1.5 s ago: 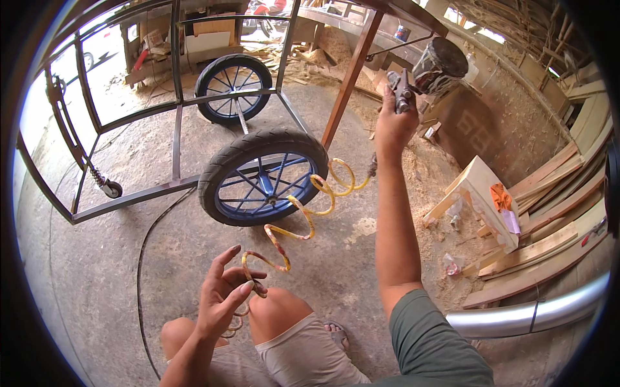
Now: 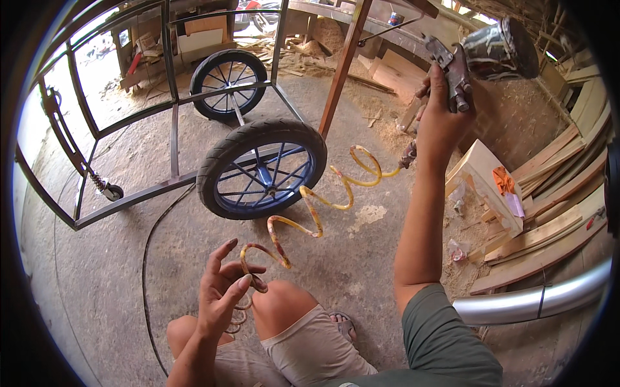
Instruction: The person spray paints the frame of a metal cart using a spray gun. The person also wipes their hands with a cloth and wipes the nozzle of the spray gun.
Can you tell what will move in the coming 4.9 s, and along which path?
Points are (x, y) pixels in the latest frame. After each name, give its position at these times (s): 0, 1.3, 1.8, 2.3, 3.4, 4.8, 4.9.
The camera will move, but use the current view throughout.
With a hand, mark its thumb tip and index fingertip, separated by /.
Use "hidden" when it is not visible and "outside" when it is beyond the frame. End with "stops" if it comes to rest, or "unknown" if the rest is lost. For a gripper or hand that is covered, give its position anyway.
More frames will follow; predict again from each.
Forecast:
paint spray gun with metal cup: (467, 66) (435, 60) (379, 46) (387, 48) (182, 45) (85, 105) (101, 97)
round spray gun cup lid: (519, 47) (479, 44) (435, 29) (438, 35) outside (80, 70) (90, 61)
yellow coiled air hose: (291, 224) (282, 220) (229, 220) (234, 204) (98, 265) (69, 278) (74, 270)
left hand: (248, 279)/(234, 241) (241, 294)/(225, 251) (188, 283)/(172, 250) (199, 277)/(179, 246) (101, 324)/(96, 305) (89, 339)/(85, 325) (90, 331)/(85, 317)
right hand: (437, 68)/(439, 63) (408, 57)/(405, 64) (345, 50)/(343, 54) (360, 47)/(360, 49) (157, 59)/(161, 63) (77, 129)/(83, 125) (91, 127)/(96, 122)

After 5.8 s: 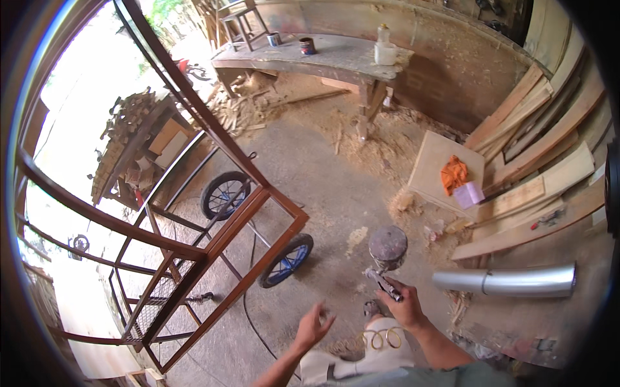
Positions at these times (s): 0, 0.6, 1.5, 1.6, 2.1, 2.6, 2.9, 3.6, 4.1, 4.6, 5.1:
paint spray gun with metal cup: (386, 268) (396, 192) (384, 60) (382, 59) (372, 50) (357, 47) (348, 51) (325, 35) (318, 29) (315, 26) (332, 44)
round spray gun cup lid: (387, 243) (383, 109) (327, 37) (327, 45) (334, 58) stops
yellow coiled air hose: (368, 341) (384, 203) (377, 70) (371, 68) (346, 65) (338, 60) (340, 61) (335, 46) (331, 43) (330, 39) (335, 52)
open brown paint can with stir stick: (307, 45) (307, 45) (307, 45) (307, 45) (307, 45) (309, 49) (310, 44) (311, 6) outside outside (310, 43)
left hand: (335, 319)/(321, 300) (391, 160)/(379, 108) (333, 51)/(313, 44) (333, 59)/(316, 50) (339, 65)/(327, 61) (305, 50)/(304, 54) (305, 46)/(305, 48) (309, 13)/(310, 6) (307, 8)/outside (304, 7)/outside (304, 44)/(304, 47)
right hand: (377, 293)/(382, 277) (398, 213)/(396, 193) (387, 69)/(384, 61) (385, 67)/(382, 60) (368, 57)/(369, 55) (353, 52)/(355, 51) (347, 54)/(348, 54) (323, 39)/(325, 40) (317, 34)/(318, 34) (314, 32)/(315, 30) (330, 47)/(333, 47)

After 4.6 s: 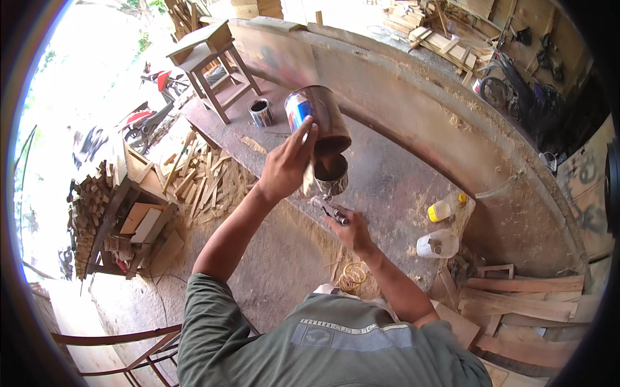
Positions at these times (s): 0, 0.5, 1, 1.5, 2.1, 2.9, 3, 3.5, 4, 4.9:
paint spray gun with metal cup: (330, 192) (356, 232) (401, 257) (395, 270) (381, 299) outside outside hidden hidden hidden
round spray gun cup lid: (349, 218) (349, 218) (349, 218) (350, 222) (364, 306) outside outside hidden hidden hidden
yellow coiled air hose: (354, 275) (355, 290) (358, 300) (365, 306) (382, 330) outside outside outside hidden outside
open brown paint can with stir stick: (317, 120) (315, 179) (321, 188) (321, 188) (321, 188) (321, 188) (321, 188) hidden hidden hidden
left hand: (308, 155)/(314, 125) (304, 179)/(304, 181) (312, 187)/(299, 189) (359, 228)/(355, 209) (368, 308)/(366, 278) outside outside unknown
right hand: (325, 220)/(329, 204) (351, 256)/(356, 244) (382, 279)/(388, 267) (381, 292)/(387, 278) (385, 319)/(382, 305) outside outside outside unknown

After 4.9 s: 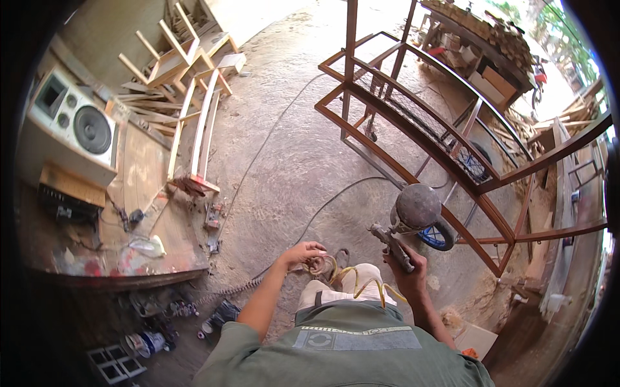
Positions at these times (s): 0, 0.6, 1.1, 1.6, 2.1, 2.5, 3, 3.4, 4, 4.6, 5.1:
paint spray gun with metal cup: (402, 232) (343, 206) (347, 190) (351, 154) (350, 155) (355, 143) (352, 137) (348, 136) (342, 135) (329, 144) (331, 147)
round spray gun cup lid: (418, 205) (349, 203) (359, 187) (362, 142) (361, 142) (366, 133) (361, 131) (356, 132) (351, 131) (353, 145) (363, 148)
yellow coiled air hose: (341, 278) (309, 226) (318, 210) (331, 186) (332, 185) (333, 181) (330, 174) (327, 173) (325, 172) (319, 174) (319, 174)
left hand: (324, 254)/(326, 252) (299, 214)/(299, 209) (314, 199)/(309, 197) (326, 190)/(323, 187) (331, 189)/(329, 185) (325, 187)/(327, 185) (323, 185)/(326, 183) (321, 184)/(324, 183) stops
right hand: (384, 258)/(390, 239) (333, 220)/(343, 206) (336, 196)/(341, 192) (343, 161)/(347, 159) (342, 161)/(345, 159) (345, 149)/(349, 146) (343, 140)/(347, 138) (337, 139)/(342, 135) (332, 139)/(337, 135) (322, 145)/(326, 142) (323, 148)/(327, 145)

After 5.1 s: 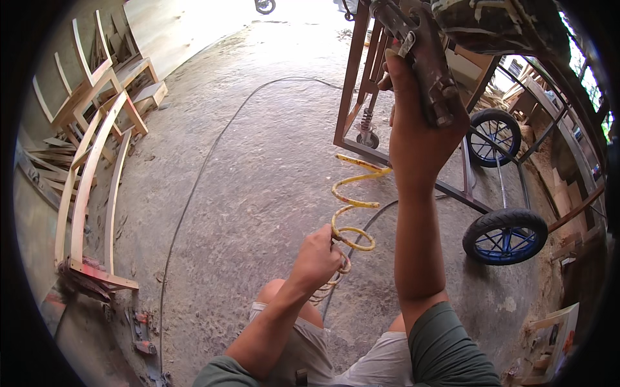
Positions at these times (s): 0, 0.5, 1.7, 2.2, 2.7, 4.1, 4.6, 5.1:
paint spray gun with metal cup: (436, 44) (442, 109) hidden hidden hidden (376, 182) (374, 180) (369, 185)
round spray gun cup lid: (547, 27) (339, 339) (331, 350) (315, 353) (307, 357) (427, 157) (413, 155) (398, 159)
yellow coiled air hose: (354, 208) (351, 244) hidden hidden (356, 289) (362, 301) (364, 301) (370, 302)
left hand: (334, 244)/(333, 241) (309, 259)/(309, 252) (308, 364)/(328, 361) (302, 360)/(319, 362) (309, 362)/(316, 365) (414, 166)/(402, 136) (401, 167)/(393, 137) (390, 178)/(378, 141)
right hand: (393, 63)/(401, 52) (418, 121)/(421, 116) unknown

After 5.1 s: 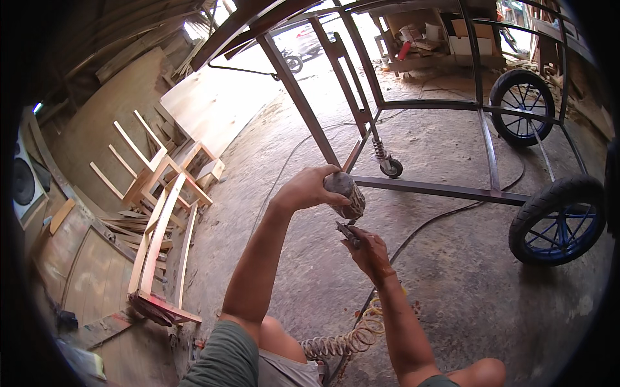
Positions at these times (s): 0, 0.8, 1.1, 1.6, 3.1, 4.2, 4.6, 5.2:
paint spray gun with metal cup: (350, 215) (342, 222) (348, 212) (366, 164) (345, 109) (489, 268) (485, 261) (491, 262)
round spray gun cup lid: (338, 184) (328, 192) (341, 179) (362, 125) (347, 60) (504, 252) (502, 249) (508, 251)
yellow coiled air hose: (363, 332) (357, 337) (352, 338) (360, 297) (325, 277) (406, 321) (399, 316) (411, 317)
left hand: (346, 204)/(337, 172) (334, 215)/(338, 179) (349, 219)/(329, 161) (346, 350)/(348, 344) (347, 341)/(350, 340) (366, 348)/(372, 343) (366, 348)/(373, 331) (373, 350)/(383, 331)
right hand: (344, 241)/(350, 227) (337, 247)/(343, 232) (339, 238)/(347, 225) (355, 189)/(363, 180) (332, 132)/(340, 135) (472, 265)/(469, 273) (471, 261)/(472, 268) (474, 264)/(476, 268)

